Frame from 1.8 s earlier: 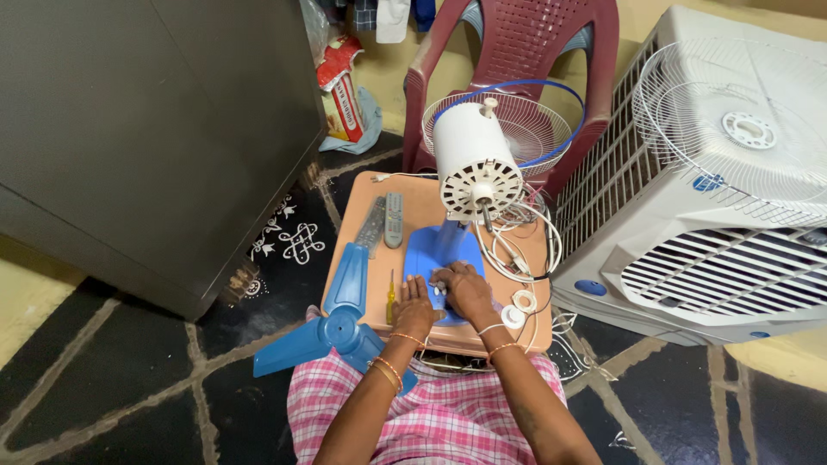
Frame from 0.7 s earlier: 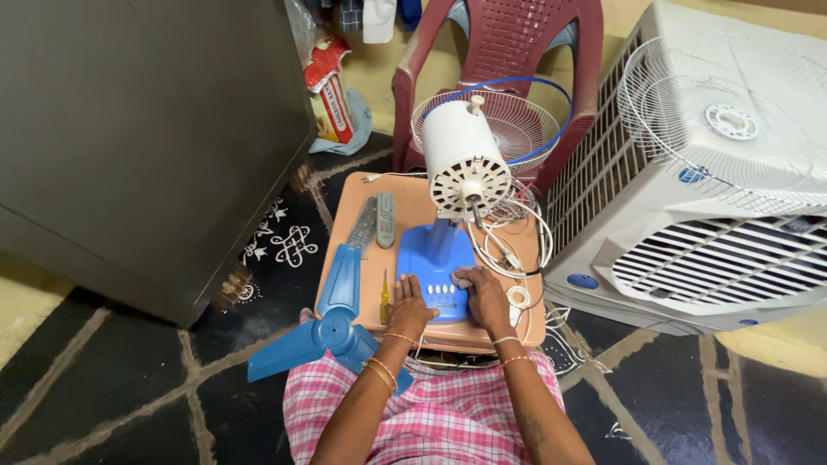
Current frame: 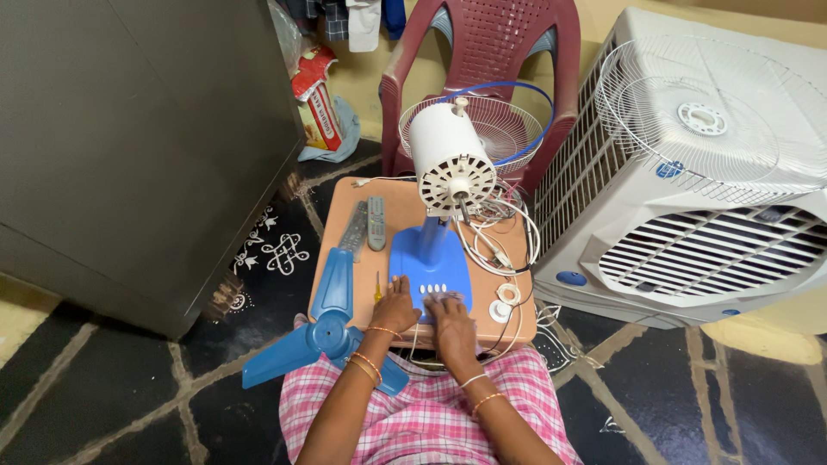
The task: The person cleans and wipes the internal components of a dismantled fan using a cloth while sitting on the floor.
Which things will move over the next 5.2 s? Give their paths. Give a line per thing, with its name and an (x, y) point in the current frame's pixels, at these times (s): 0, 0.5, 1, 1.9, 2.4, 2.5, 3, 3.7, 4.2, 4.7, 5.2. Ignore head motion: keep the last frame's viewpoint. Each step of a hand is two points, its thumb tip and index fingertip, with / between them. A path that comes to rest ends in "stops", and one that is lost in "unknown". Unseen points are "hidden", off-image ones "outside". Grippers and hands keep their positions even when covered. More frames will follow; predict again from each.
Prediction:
small purple-grey cloth: (439, 302) (425, 310) (429, 304) (448, 272) (453, 281) (459, 293) (453, 276) (460, 294) (451, 256) (448, 267) (452, 242)
left hand: (417, 313)/(401, 276) (403, 308)/(401, 276) (399, 302)/(402, 276) (424, 313)/(402, 277) (426, 314)/(402, 276) stops
right hand: (439, 318)/(428, 301) (437, 325)/(421, 304) (425, 329)/(416, 304) (454, 283)/(447, 263) (453, 293)/(457, 272) (453, 308)/(457, 286) (460, 290)/(454, 268) (464, 309)/(459, 286) (462, 276)/(452, 250) (461, 285)/(450, 260) (455, 254)/(446, 236)

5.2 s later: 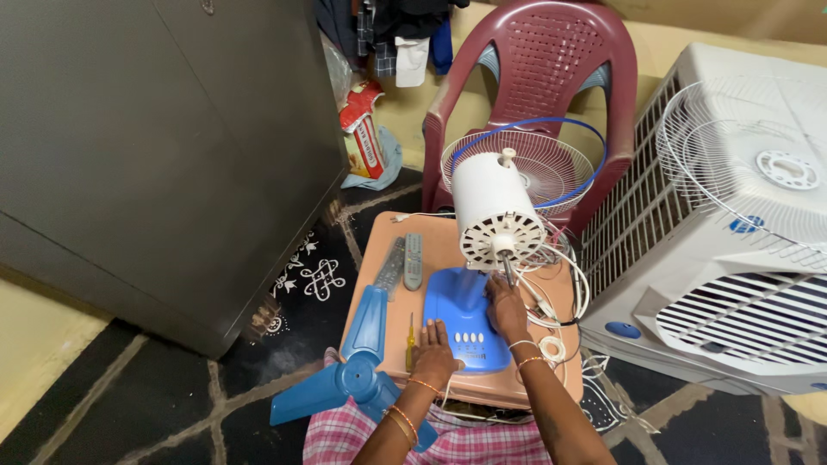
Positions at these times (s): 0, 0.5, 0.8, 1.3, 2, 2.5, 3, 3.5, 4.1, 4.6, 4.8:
small purple-grey cloth: (492, 288) (494, 285) (495, 284) (504, 322) (508, 350) (497, 390) (471, 354) (422, 300) (458, 314) (437, 294) (447, 275)
left hand: (464, 366)/(437, 319) (463, 366)/(435, 321) (464, 364)/(437, 317) (465, 364)/(440, 317) (465, 365)/(440, 319) (464, 363)/(439, 319) (482, 367)/(465, 349) (422, 313)/(415, 294) (482, 332)/(495, 319) (440, 300)/(438, 286) (443, 280)/(448, 267)
right hand: (495, 301)/(486, 280) (497, 271)/(499, 276) (500, 297)/(492, 275) (512, 340)/(507, 314) (509, 366)/(512, 342) (511, 379)/(511, 356) (475, 379)/(482, 344) (468, 369)/(507, 318) (463, 379)/(499, 328) (464, 386)/(501, 321) (464, 384)/(501, 320)

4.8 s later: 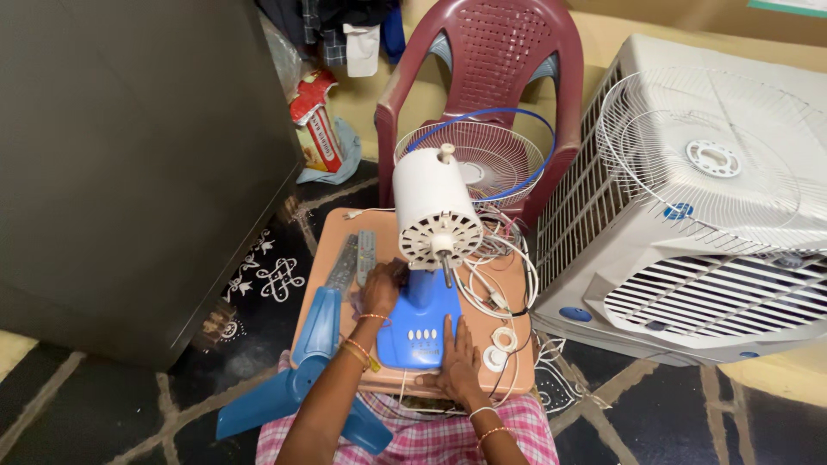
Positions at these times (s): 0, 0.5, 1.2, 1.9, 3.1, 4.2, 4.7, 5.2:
small purple-grey cloth: (397, 274) (396, 283) (394, 298) (399, 336) (443, 369) (440, 365) (413, 362) (406, 361)
left hand: (393, 279)/(398, 265) (406, 265)/(407, 259) (403, 313)/(396, 298) (388, 336)/(388, 312) (364, 349)/(363, 344) (361, 341)/(362, 329) (391, 370)/(384, 330) (392, 375)/(385, 325)
right hand: (416, 383)/(450, 316) (418, 387)/(450, 318) (418, 384)/(447, 317) (415, 379)/(449, 315) (447, 383)/(452, 359) (443, 379)/(446, 355) (417, 374)/(413, 352) (411, 378)/(407, 354)

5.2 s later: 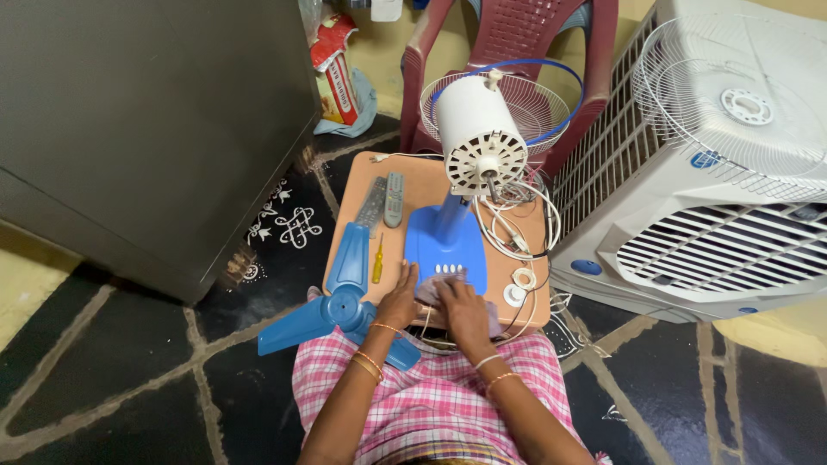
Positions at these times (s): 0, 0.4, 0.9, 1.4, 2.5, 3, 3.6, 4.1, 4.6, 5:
small purple-grey cloth: (437, 289) (440, 290) (435, 289) (450, 272) (451, 291) (445, 290) (433, 289) (455, 285) (443, 286) (472, 265)
left hand: (418, 307)/(412, 261) (411, 304)/(397, 263) (401, 304)/(394, 260) (402, 302)/(382, 261) (415, 304)/(387, 259) (401, 304)/(398, 263) (412, 304)/(396, 263) (416, 300)/(397, 262) (419, 300)/(396, 264) (427, 294)/(397, 262)
right hand: (442, 305)/(438, 283) (443, 304)/(438, 284) (434, 301)/(426, 283) (413, 269)/(410, 265) (414, 291)/(411, 283) (450, 305)/(439, 292) (431, 301)/(427, 287) (456, 288)/(459, 282) (445, 297)/(442, 286) (474, 264)/(475, 256)

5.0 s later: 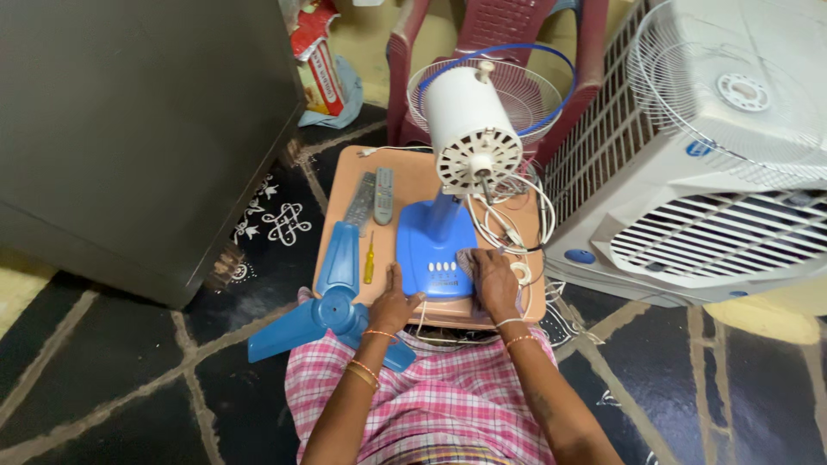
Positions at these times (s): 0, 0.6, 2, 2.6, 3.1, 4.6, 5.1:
small purple-grey cloth: (470, 265) (487, 268) (437, 272) (443, 274) (458, 283) (421, 287) (464, 283)
left hand: (424, 295)/(392, 261) (425, 294)/(394, 261) (423, 296)/(394, 262) (423, 297)/(393, 261) (422, 296)/(393, 261) (394, 296)/(395, 258) (438, 288)/(398, 259)
right hand: (472, 264)/(472, 255) (445, 252)/(437, 248) (440, 280)/(435, 268) (447, 280)/(442, 269) (456, 294)/(460, 280) (421, 302)/(415, 283) (463, 292)/(464, 277)

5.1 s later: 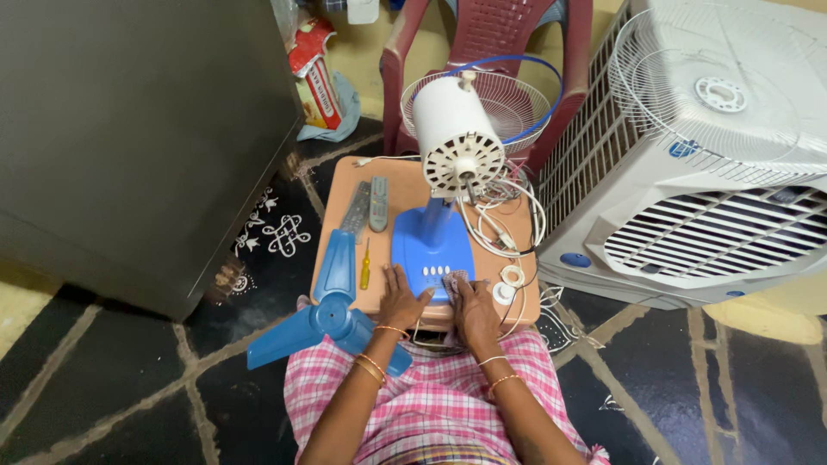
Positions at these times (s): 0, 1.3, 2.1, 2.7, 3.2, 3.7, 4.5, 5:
small purple-grey cloth: (456, 284) (461, 233) (463, 256) (454, 248) (458, 235) (461, 238) (467, 243) (472, 264)
right hand: (456, 293)/(457, 278) (463, 218)/(468, 222) (471, 264)/(465, 249) (459, 252)/(454, 242) (466, 212)/(464, 210) (456, 202)/(453, 205) (472, 255)/(474, 245) (471, 276)/(476, 267)

